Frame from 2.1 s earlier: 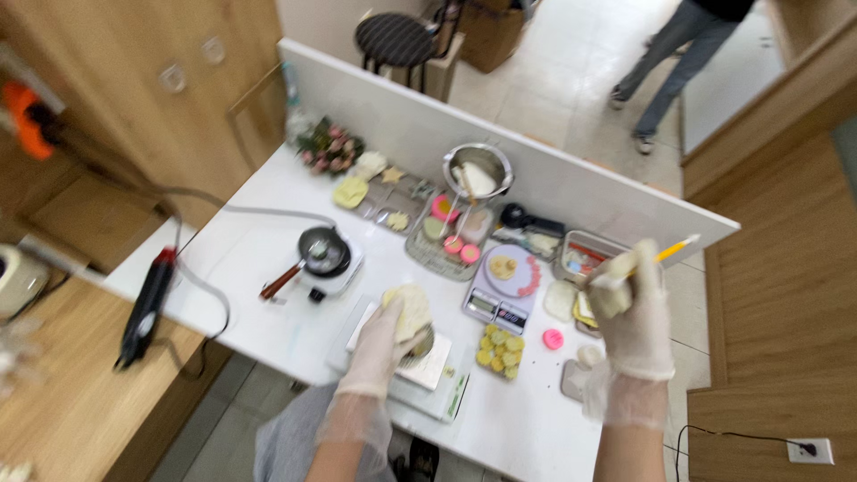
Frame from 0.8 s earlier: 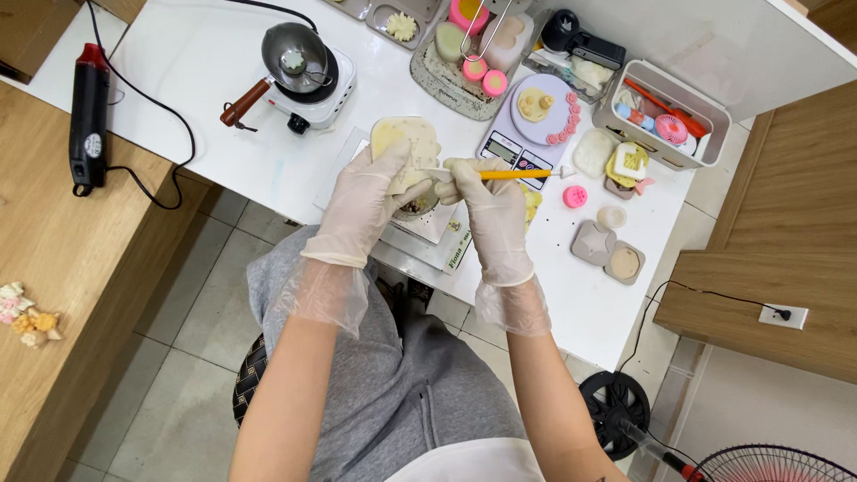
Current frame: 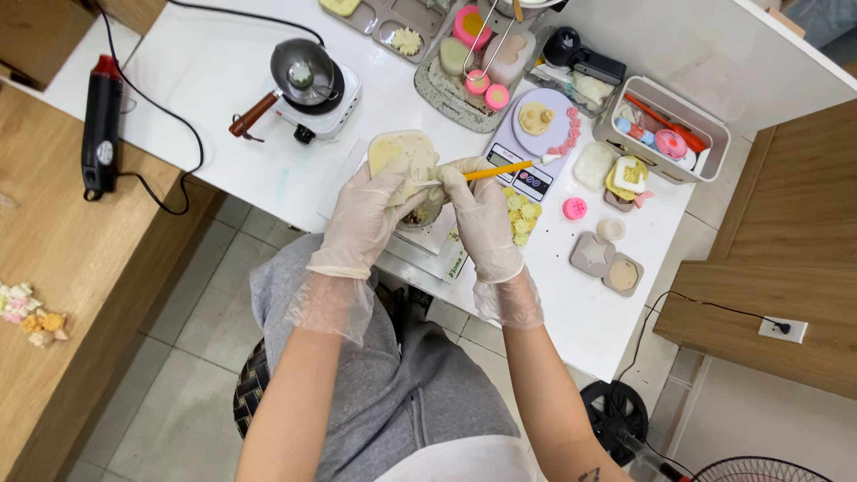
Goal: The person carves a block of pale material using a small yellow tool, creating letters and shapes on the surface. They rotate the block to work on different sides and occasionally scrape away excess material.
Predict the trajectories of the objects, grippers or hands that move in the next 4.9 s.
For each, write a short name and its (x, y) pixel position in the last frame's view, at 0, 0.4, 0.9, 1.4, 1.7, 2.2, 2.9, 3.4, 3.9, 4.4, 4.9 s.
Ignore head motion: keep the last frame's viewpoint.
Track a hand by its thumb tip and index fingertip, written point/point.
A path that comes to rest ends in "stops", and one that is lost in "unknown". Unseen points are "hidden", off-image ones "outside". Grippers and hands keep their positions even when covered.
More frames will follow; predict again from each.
yellow-handled carving tool: (490, 171) (481, 169) (477, 167) (471, 163) (466, 169) (482, 167) (469, 166) (461, 171) (473, 165) (466, 168) (475, 165)
right hand: (448, 173)/(442, 178) (443, 170)/(437, 174) (438, 173)/(437, 177) (433, 176)/(433, 179) (428, 184)/(429, 187) (441, 173)/(439, 175) (432, 174)/(430, 179) (423, 184)/(427, 186) (434, 170)/(434, 176) (426, 178)/(427, 184) (435, 168)/(433, 172)

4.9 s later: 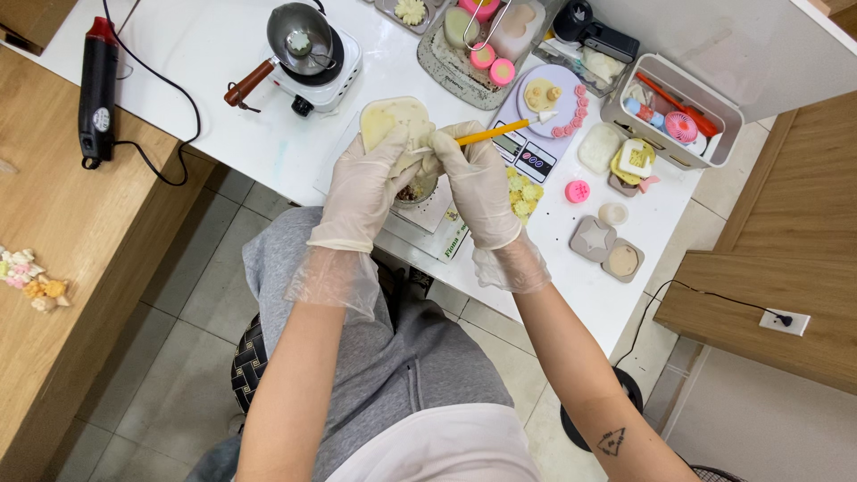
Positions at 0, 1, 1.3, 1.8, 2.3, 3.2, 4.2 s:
right hand: (438, 138)/(435, 143) (428, 150)/(430, 153) (437, 143)/(436, 148) (431, 138)/(433, 143) (428, 143)/(430, 149) (437, 139)/(436, 143) (423, 147)/(428, 152)

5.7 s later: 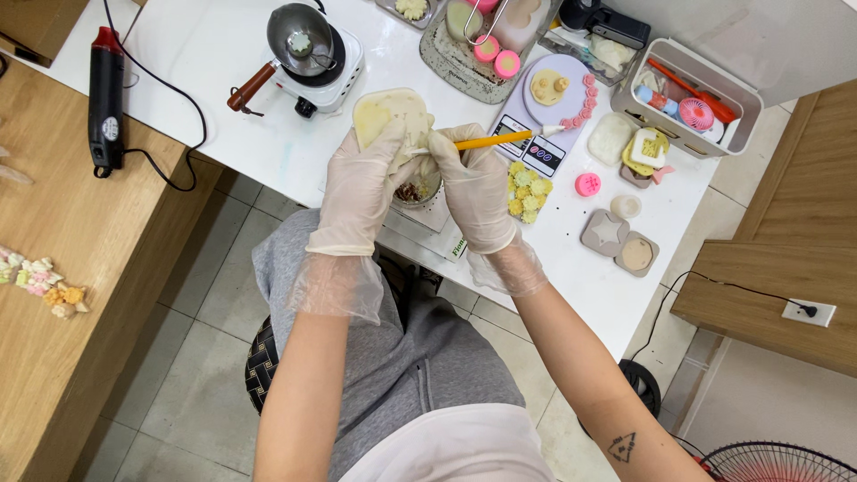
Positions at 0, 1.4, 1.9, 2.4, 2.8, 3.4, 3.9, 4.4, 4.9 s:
yellow-handled carving tool: (482, 142) (476, 218) (484, 224) (485, 163) (485, 181) (512, 188) (470, 190) (485, 180) (483, 168)
right hand: (435, 140)/(433, 144) (432, 208)/(435, 196) (442, 211)/(445, 201) (444, 164)/(445, 177) (443, 176)/(450, 181) (468, 177)/(472, 182) (434, 176)/(447, 176) (435, 173)/(439, 166) (431, 162)/(433, 158)

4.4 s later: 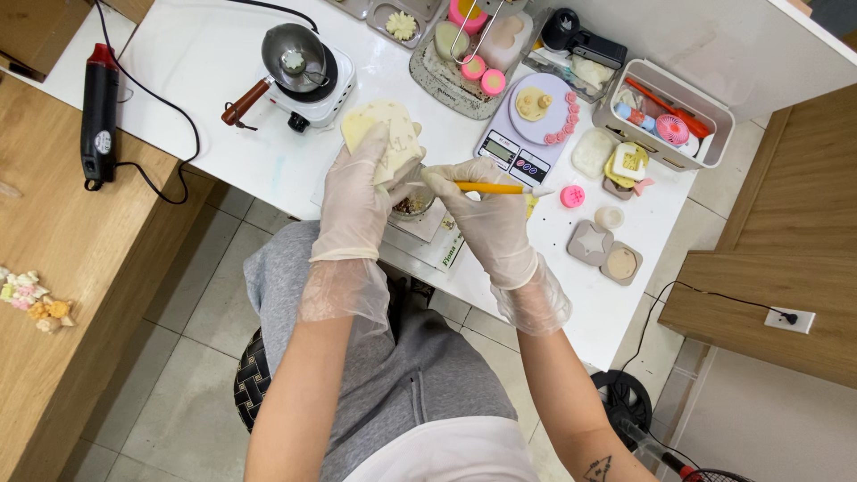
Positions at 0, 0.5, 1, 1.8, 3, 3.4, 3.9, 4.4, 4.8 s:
yellow-handled carving tool: (479, 187) (478, 176) (481, 173) (483, 173) (497, 152) (495, 145) (493, 145) (486, 142) (483, 144)
left hand: (377, 130)/(386, 118) (381, 131)/(391, 118) (379, 130)/(389, 119) (385, 134)/(397, 119) (400, 150)/(397, 127) (399, 153)/(394, 126) (405, 155)/(398, 132) stops
right hand: (430, 181)/(435, 174) (427, 170)/(428, 167) (428, 176)/(430, 172) (434, 173)/(437, 172) (447, 145)/(443, 142) (445, 143)/(436, 147) (440, 148)/(436, 155) (435, 150)/(431, 155) (433, 154)/(432, 160)

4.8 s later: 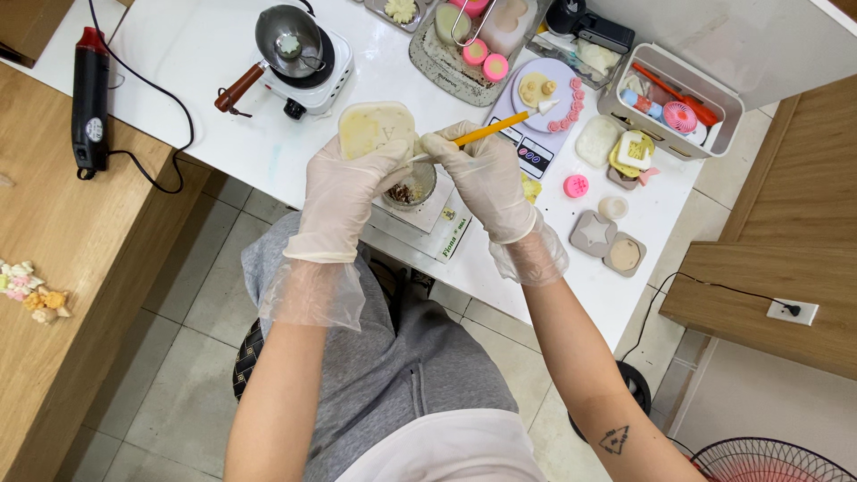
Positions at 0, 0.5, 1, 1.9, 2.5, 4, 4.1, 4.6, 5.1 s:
pale yellow wax block: (376, 134) (382, 132) (391, 146) (386, 150) (381, 144) (380, 148) (378, 146) (384, 143) (388, 146)
yellow-handled carving tool: (481, 133) (475, 142) (481, 168) (484, 156) (472, 158) (477, 151) (477, 150) (475, 157) (471, 187)
left hand: (400, 143)/(395, 122) (405, 142)/(399, 118) (411, 160)/(407, 132) (403, 158)/(401, 137) (400, 155)/(398, 130) (397, 157)/(394, 135) (396, 158)/(394, 137) (403, 151)/(400, 128) (404, 155)/(403, 134)
right hand: (429, 142)/(429, 148) (427, 150)/(429, 156) (430, 168)/(431, 166) (438, 154)/(433, 157) (425, 164)/(426, 166) (428, 156)/(429, 159) (427, 156)/(428, 160) (427, 164)/(429, 166) (427, 188)/(426, 177)

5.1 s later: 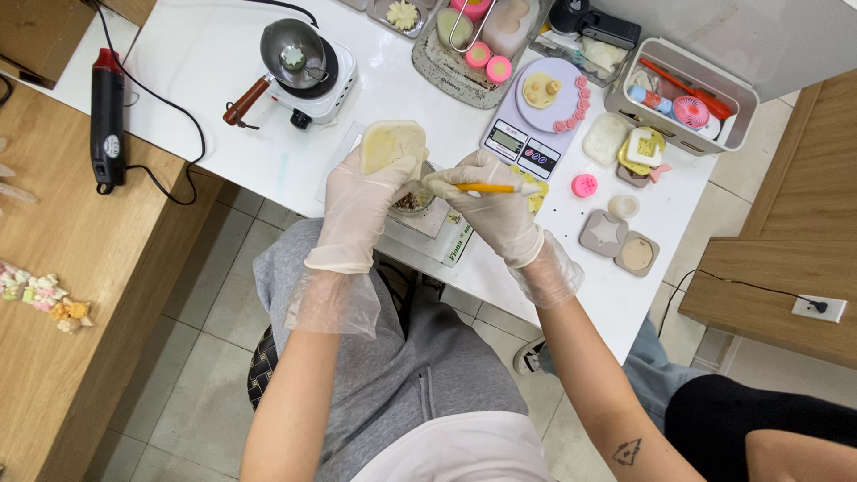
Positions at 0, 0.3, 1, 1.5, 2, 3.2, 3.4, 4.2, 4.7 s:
yellow-handled carving tool: (478, 187) (489, 227) (491, 156) (483, 154) (483, 152) (487, 148) (488, 147) (481, 148) (479, 148)
right hand: (433, 190)/(432, 178) (441, 220)/(441, 201) (447, 152)/(434, 160) (434, 157)/(430, 165) (433, 159)/(432, 167) (440, 149)/(436, 160) (442, 148)/(434, 159) (436, 155)/(433, 166) (431, 157)/(431, 169)

